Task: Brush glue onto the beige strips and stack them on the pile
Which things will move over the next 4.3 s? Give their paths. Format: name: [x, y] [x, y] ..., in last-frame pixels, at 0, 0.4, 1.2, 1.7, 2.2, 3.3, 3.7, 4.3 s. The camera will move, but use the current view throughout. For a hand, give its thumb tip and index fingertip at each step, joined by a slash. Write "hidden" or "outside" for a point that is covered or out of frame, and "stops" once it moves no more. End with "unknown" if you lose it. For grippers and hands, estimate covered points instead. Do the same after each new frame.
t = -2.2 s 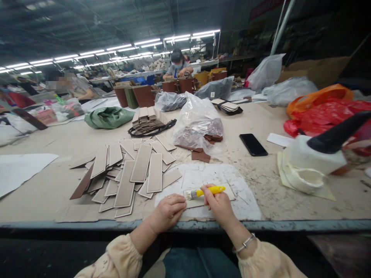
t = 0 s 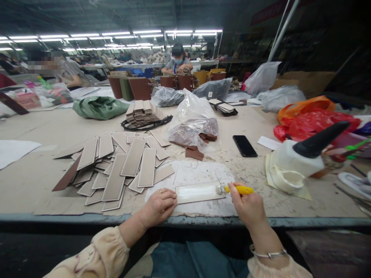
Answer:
yellow-handled glue brush: [235, 189] [214, 201] [205, 208] [216, 201] [213, 198] [206, 191] [202, 188] [201, 188]
right hand: [232, 186]/[230, 188] [211, 196]/[211, 197] [204, 204]/[202, 206] [209, 199]/[207, 198] [207, 198]/[206, 196] [202, 187]/[200, 192] [200, 182]/[198, 192] [201, 181]/[200, 197]

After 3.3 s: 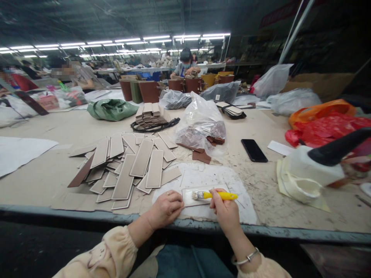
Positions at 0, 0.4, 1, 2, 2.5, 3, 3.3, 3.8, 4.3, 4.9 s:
yellow-handled glue brush: [214, 195] [211, 191] [209, 192] [233, 193] [236, 192] [271, 191] [276, 195] [269, 195] [265, 197] [257, 202]
brown strip with cream back: [203, 198] [205, 198] [217, 198] [237, 207] [231, 208] [231, 217] stops
plain beige strip: [170, 175] [170, 175] [170, 175] [170, 175] [170, 175] [170, 175] [173, 174] [172, 174] [165, 182] [195, 203]
left hand: [183, 206]/[184, 209] [182, 206]/[185, 210] [183, 206]/[185, 209] [183, 206]/[185, 209] [181, 204]/[181, 208] [178, 197]/[180, 199] [170, 183]/[173, 180] [169, 182]/[172, 175] [174, 171]/[176, 161] [210, 187]/[216, 193]
right hand: [211, 190]/[208, 195] [209, 185]/[206, 196] [210, 184]/[208, 201] [232, 188]/[231, 203] [236, 184]/[232, 198] [267, 187]/[256, 184] [275, 191]/[262, 186] [269, 193]/[258, 188] [257, 197]/[249, 187] [243, 201]/[241, 198]

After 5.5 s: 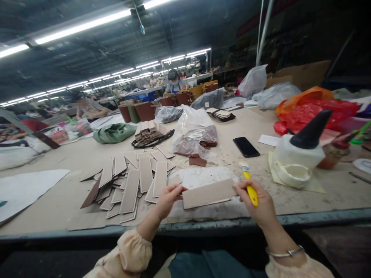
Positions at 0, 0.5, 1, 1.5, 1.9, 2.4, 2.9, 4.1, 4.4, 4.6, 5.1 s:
yellow-handled glue brush: [249, 185] [239, 186] [234, 186] [233, 186] [233, 186] [232, 187] [232, 186] [230, 187] [207, 197] [194, 205] [214, 195]
brown strip with cream back: [214, 202] [204, 198] [202, 197] [202, 198] [202, 198] [201, 196] [201, 194] [203, 194] [204, 193] [207, 192] [202, 195]
plain beige strip: [209, 194] [207, 195] [205, 195] [204, 196] [204, 196] [204, 197] [203, 197] [203, 197] [202, 197] [204, 196] [199, 198]
left hand: [186, 188]/[190, 194] [180, 207]/[186, 205] [180, 208]/[186, 206] [181, 208]/[186, 207] stops
right hand: [232, 189]/[237, 193] [226, 186]/[232, 190] [222, 187]/[227, 192] [223, 188]/[227, 192] [222, 188]/[227, 193] [224, 189]/[226, 194] [225, 189]/[226, 193] [226, 190]/[226, 193] [201, 206]/[201, 202] [187, 226]/[189, 211] [206, 207]/[208, 196]

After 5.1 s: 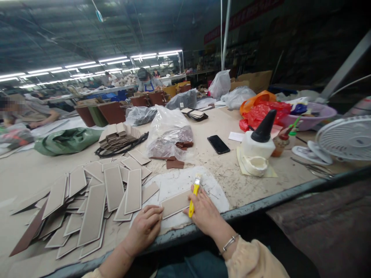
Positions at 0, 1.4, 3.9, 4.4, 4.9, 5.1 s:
yellow-handled glue brush: [194, 197] [217, 186] hidden [218, 210] [214, 226] [209, 227]
brown strip with cream back: [180, 203] [187, 213] [183, 233] [68, 185] hidden hidden
plain beige strip: [180, 202] [187, 213] [183, 233] [68, 185] hidden hidden
left hand: [160, 219]/[164, 219] [174, 216]/[167, 227] [158, 265]/[160, 269] [76, 196]/[86, 193] [147, 214]/[147, 195] [146, 207]/[147, 193]
right hand: [186, 211]/[188, 199] [207, 189]/[209, 189] unknown

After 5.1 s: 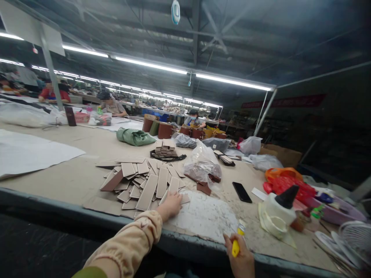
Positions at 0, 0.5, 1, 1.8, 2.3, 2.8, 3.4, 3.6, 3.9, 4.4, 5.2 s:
yellow-handled glue brush: [238, 239] [235, 237] [237, 238] [238, 239] [240, 239] [242, 239] [238, 239] [238, 239] [240, 240] [248, 241] hidden
plain beige strip: [184, 198] [179, 194] [180, 201] [192, 203] hidden hidden hidden [194, 201] stops
brown strip with cream back: [203, 188] [203, 188] [203, 188] [203, 188] [207, 190] [209, 188] [215, 190] [212, 187] [206, 179] [218, 224] [214, 228]
left hand: [182, 208]/[184, 198] [176, 199]/[176, 196] [179, 203]/[180, 198] [202, 196]/[197, 194] [210, 191]/[203, 185] [214, 187]/[210, 185] [212, 187]/[212, 186] unknown

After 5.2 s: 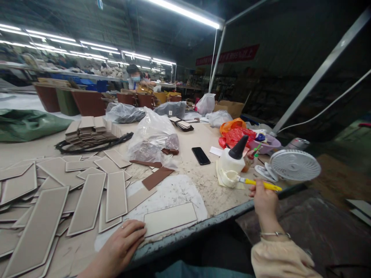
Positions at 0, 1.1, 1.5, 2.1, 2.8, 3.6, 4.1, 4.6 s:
yellow-handled glue brush: hidden [259, 185] [261, 187] [196, 210] [166, 215] [199, 208] [204, 210] [170, 220]
left hand: [142, 238]/[149, 233] [142, 238]/[149, 232] [142, 239]/[149, 233] [142, 240]/[146, 238] stops

